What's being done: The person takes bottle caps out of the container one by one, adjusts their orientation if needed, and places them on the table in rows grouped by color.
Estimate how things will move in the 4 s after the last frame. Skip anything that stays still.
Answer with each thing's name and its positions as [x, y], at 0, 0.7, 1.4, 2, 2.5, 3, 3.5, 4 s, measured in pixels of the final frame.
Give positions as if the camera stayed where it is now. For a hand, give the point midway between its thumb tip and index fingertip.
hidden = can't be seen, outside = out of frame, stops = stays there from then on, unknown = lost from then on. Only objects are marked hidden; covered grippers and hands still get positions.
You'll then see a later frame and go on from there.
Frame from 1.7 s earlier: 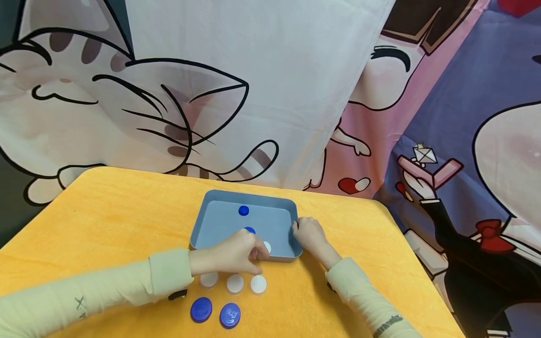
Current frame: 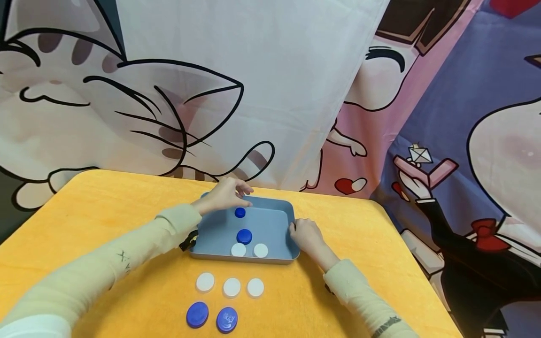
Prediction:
small blue bottle cap: [240, 213] [240, 213] [242, 211] [242, 212] [242, 213] [243, 209] [245, 203] [248, 203]
left hand: [251, 199] [248, 204] [245, 212] [243, 215] [244, 215] [245, 211] [247, 205] [250, 206]

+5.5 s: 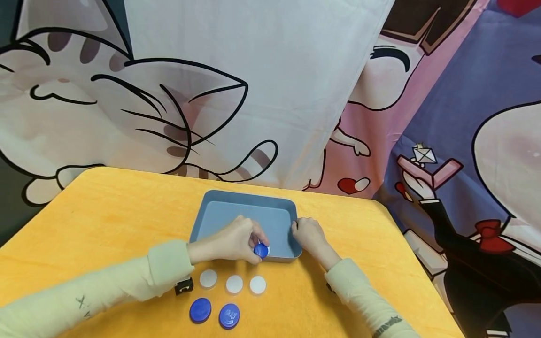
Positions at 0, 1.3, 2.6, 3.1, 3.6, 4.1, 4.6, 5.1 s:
small blue bottle cap: [261, 251] [256, 320] stops
left hand: [264, 256] [260, 330] [262, 327] [265, 312] [266, 279] [258, 245] [247, 233] [242, 241]

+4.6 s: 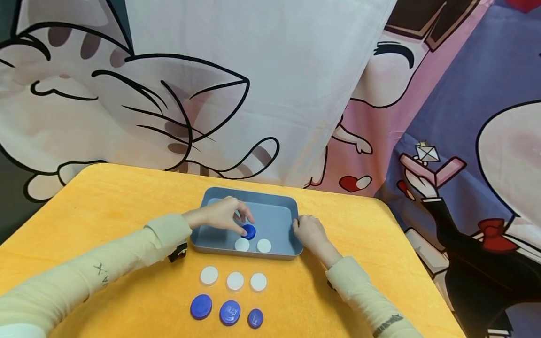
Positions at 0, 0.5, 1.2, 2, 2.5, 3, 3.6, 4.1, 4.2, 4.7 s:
white bottle cap: [242, 245] [242, 245] [242, 245] [242, 244] [244, 240] [247, 235] [259, 245] [271, 263] [274, 266] [281, 281]
left hand: [248, 230] [243, 239] [243, 247] [243, 249] [244, 244] [248, 240] [260, 249] [273, 268] [275, 272] [284, 286]

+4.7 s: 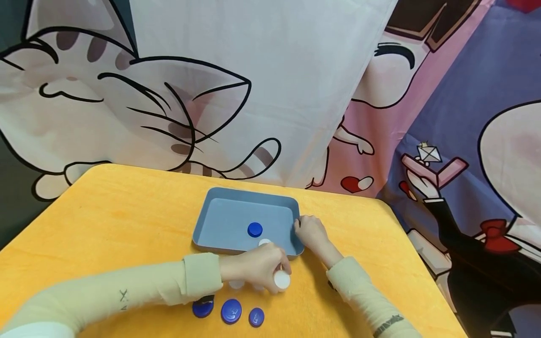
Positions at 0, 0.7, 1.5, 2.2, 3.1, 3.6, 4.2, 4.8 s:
left hand: [285, 285] [288, 289] [285, 291] [285, 288] [283, 259] [272, 236] [264, 225] [258, 231]

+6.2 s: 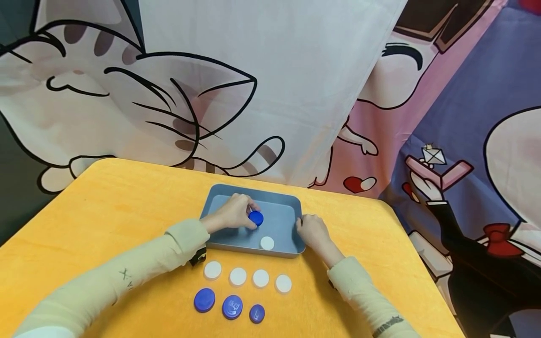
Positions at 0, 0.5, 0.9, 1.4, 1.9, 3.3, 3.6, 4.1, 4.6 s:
large blue bottle cap: [256, 218] [261, 225] [269, 237] [279, 274] [282, 309] [281, 323] stops
left hand: [258, 221] [262, 229] [272, 241] [282, 279] [286, 313] [286, 331] [287, 331] [290, 315] [283, 266]

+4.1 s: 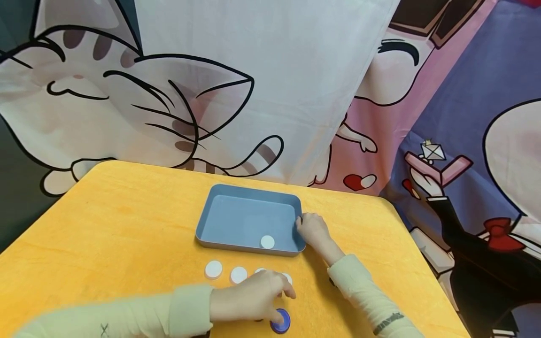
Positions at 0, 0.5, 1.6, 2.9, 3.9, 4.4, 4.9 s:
white bottle cap: [267, 242] [267, 242] [267, 242] [268, 241] [274, 235] [288, 240] [300, 263]
left hand: [289, 313] [283, 264] [273, 234] [269, 243] [277, 237] [290, 243] [302, 266]

